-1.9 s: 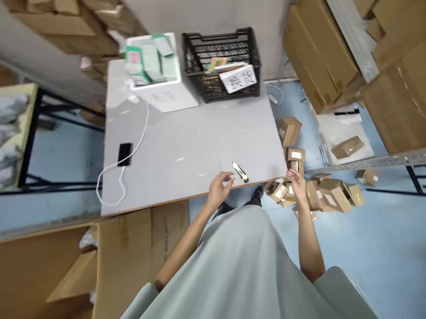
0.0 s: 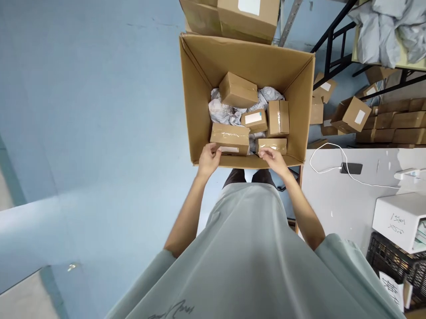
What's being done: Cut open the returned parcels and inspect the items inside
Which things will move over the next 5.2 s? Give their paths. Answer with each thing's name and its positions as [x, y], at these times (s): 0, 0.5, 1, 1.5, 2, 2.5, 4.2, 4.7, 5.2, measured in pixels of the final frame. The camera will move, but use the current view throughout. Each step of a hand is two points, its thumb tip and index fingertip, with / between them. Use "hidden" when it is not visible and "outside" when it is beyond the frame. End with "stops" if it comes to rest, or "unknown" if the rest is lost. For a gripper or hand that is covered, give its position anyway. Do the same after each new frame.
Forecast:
wide taped cardboard parcel: [230, 139] [229, 137] [230, 139] [294, 152] [321, 226] [330, 213] [334, 211] stops
open-ended cardboard box: [272, 145] [272, 145] [272, 145] [272, 145] [272, 145] hidden [269, 146] [268, 143] [267, 138]
left hand: [219, 148]/[216, 145] [218, 138]/[212, 136] [220, 138]/[215, 138] [274, 151]/[270, 133] [319, 219]/[321, 208] unknown
right hand: [258, 153]/[258, 151] [242, 142]/[244, 141] [247, 136]/[248, 137] [315, 183]/[314, 174] [348, 247]/[339, 243] [353, 229]/[349, 223] [277, 146]/[281, 145] unknown

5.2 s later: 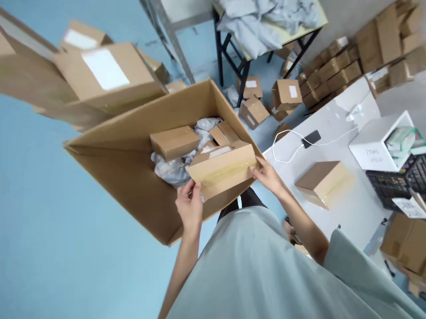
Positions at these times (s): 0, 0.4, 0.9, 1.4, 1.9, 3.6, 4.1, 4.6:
open-ended cardboard box: [223, 170] [339, 187] [382, 223] [360, 209] [351, 205] [339, 208] [359, 216] [355, 216]
white foam wrapping sheet: hidden [275, 136] [349, 182] [332, 182] [330, 191] [345, 209] [375, 225] [377, 229]
left hand: [199, 183]/[198, 179] [293, 194]/[290, 193] [365, 244]/[358, 237] [371, 245]/[359, 241] [350, 221]/[344, 225] unknown

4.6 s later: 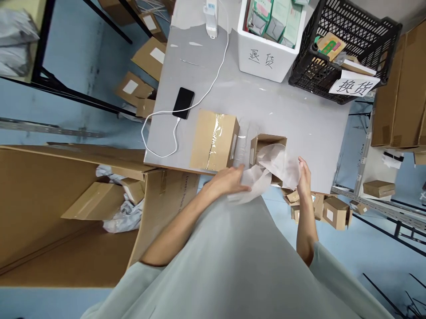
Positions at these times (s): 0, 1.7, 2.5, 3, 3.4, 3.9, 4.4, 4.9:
tall taped cardboard parcel: [128, 173] [128, 173] [128, 173] [128, 173] [128, 168] [106, 177] outside [61, 237]
white foam wrapping sheet: [270, 168] [260, 153] [269, 168] stops
left hand: [251, 186]/[248, 173] [268, 165]/[272, 162] [105, 240]/[110, 231] [136, 191]/[139, 189] [148, 179]/[150, 179] [122, 193]/[126, 193] outside [95, 308]/[101, 253]

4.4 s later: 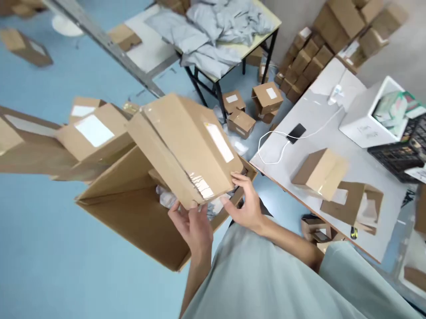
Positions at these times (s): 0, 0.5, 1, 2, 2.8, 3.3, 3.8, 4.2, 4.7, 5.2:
tall taped cardboard parcel: [185, 149] outside outside [376, 201] stops
small parcel with blue-marked label: [205, 174] [205, 174] [205, 174] [205, 174] [205, 174] [202, 174] [201, 176] [242, 181] [358, 222] [418, 242]
left hand: [196, 202]/[185, 200] [377, 257]/[351, 221] outside/[411, 243] [314, 205]/[302, 199] [199, 197]/[198, 195] [200, 185]/[199, 186] [202, 194]/[203, 193] [221, 192]/[221, 189] [330, 208]/[319, 194] [392, 245]/[377, 228]
right hand: [222, 200]/[230, 181] [410, 278]/outside outside [365, 212]/[359, 205] [216, 178]/[220, 176] [207, 171]/[215, 168] [208, 177]/[215, 163] [252, 204]/[266, 173] [386, 249]/[386, 232] [425, 240]/outside

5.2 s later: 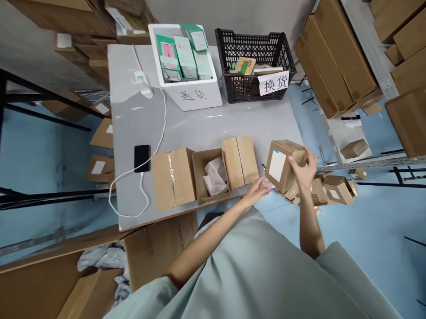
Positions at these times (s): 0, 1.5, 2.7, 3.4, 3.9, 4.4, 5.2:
small parcel with blue-marked label: [285, 166] hidden hidden [264, 157] stops
long taped cardboard parcel: [90, 297] [90, 297] outside [59, 251] [308, 162] [283, 153] [288, 154]
left hand: [272, 188]/[267, 175] outside outside outside/[17, 302] [298, 204]/[289, 185] unknown
right hand: [289, 157]/[303, 146] outside outside [91, 294]/[126, 238] [336, 159]/[346, 149] [291, 140]/[289, 134] [222, 196]/[227, 184]

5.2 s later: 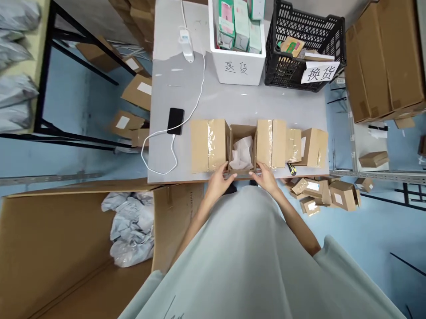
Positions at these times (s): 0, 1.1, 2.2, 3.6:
open-ended cardboard box: [242, 151] [307, 141] [369, 187] hidden
white foam wrapping sheet: [242, 152] [306, 148] [376, 186] hidden
left hand: [234, 173]/[229, 163] [270, 165]/[268, 156] [370, 181]/[375, 184] [217, 163]/[205, 153]
right hand: [250, 172]/[253, 162] [311, 176]/[309, 171] [351, 188]/[344, 185] [265, 163]/[276, 153]

